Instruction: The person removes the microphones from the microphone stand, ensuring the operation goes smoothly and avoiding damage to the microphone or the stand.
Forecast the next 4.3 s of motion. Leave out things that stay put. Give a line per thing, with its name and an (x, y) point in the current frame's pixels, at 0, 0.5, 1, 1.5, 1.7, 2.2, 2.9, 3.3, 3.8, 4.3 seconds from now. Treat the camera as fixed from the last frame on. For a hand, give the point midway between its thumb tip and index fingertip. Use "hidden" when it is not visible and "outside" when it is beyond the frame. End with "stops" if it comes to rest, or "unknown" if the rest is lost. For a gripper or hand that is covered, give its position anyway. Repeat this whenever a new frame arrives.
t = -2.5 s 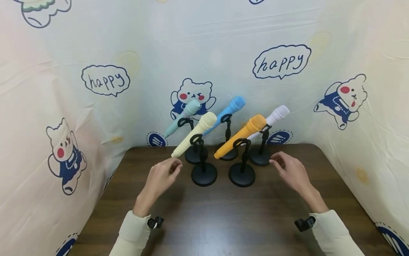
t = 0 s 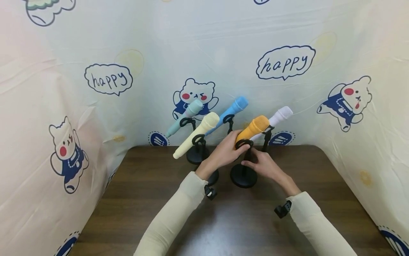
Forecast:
orange toy microphone: (245, 137) (245, 137) (244, 139) (241, 144) (239, 147) (235, 153) (233, 155) (232, 155) (232, 155) (228, 157)
black microphone stand with round base: (245, 167) (245, 167) (245, 170) (242, 177) (240, 180) (236, 186) stops
left hand: (240, 139) (240, 138) (240, 141) (236, 148) (235, 151) (230, 158) (228, 161) (227, 161) stops
right hand: (238, 156) (240, 161) (239, 163) (236, 169) (234, 171) (229, 177) (228, 180) stops

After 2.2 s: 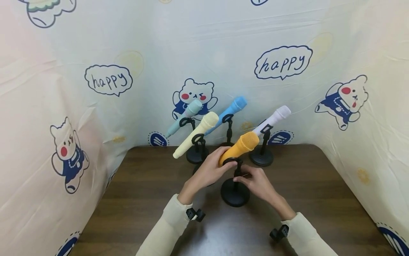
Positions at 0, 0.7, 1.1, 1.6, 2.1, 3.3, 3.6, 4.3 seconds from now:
orange toy microphone: (234, 152) (232, 154) (231, 154) (231, 154) (227, 156) (222, 162) stops
black microphone stand with round base: (236, 185) (235, 187) (234, 186) (234, 187) (233, 187) (231, 190) stops
left hand: (229, 157) (228, 160) (227, 160) (226, 160) (225, 162) (220, 161) (219, 161) (217, 154)

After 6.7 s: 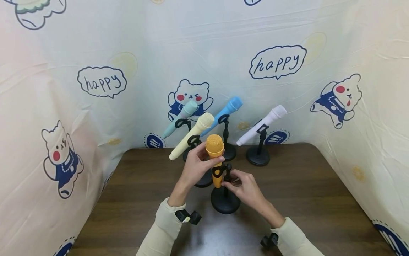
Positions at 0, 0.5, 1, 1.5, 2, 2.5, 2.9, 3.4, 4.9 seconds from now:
orange toy microphone: (216, 159) (216, 157) (216, 154) (215, 150) (214, 146) (214, 143) (213, 141) (212, 139) (136, 169)
left hand: (214, 152) (214, 148) (214, 144) (213, 139) (212, 135) (211, 129) (210, 126) (209, 121) (142, 149)

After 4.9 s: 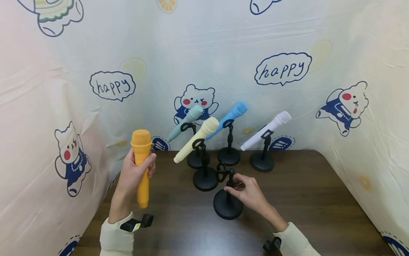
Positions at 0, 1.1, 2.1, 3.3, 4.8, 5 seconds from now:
orange toy microphone: (142, 169) (131, 180) (133, 188) (132, 190) (130, 193) (130, 193)
left hand: (148, 151) (133, 164) (131, 178) (129, 177) (189, 157) (206, 163)

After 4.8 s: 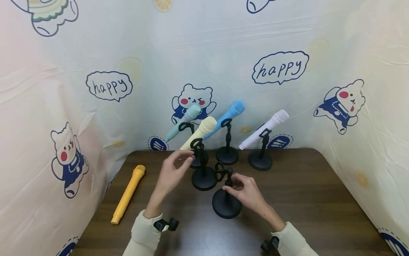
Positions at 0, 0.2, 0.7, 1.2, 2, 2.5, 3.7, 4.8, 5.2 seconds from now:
left hand: (187, 157) (204, 163) (216, 169) stops

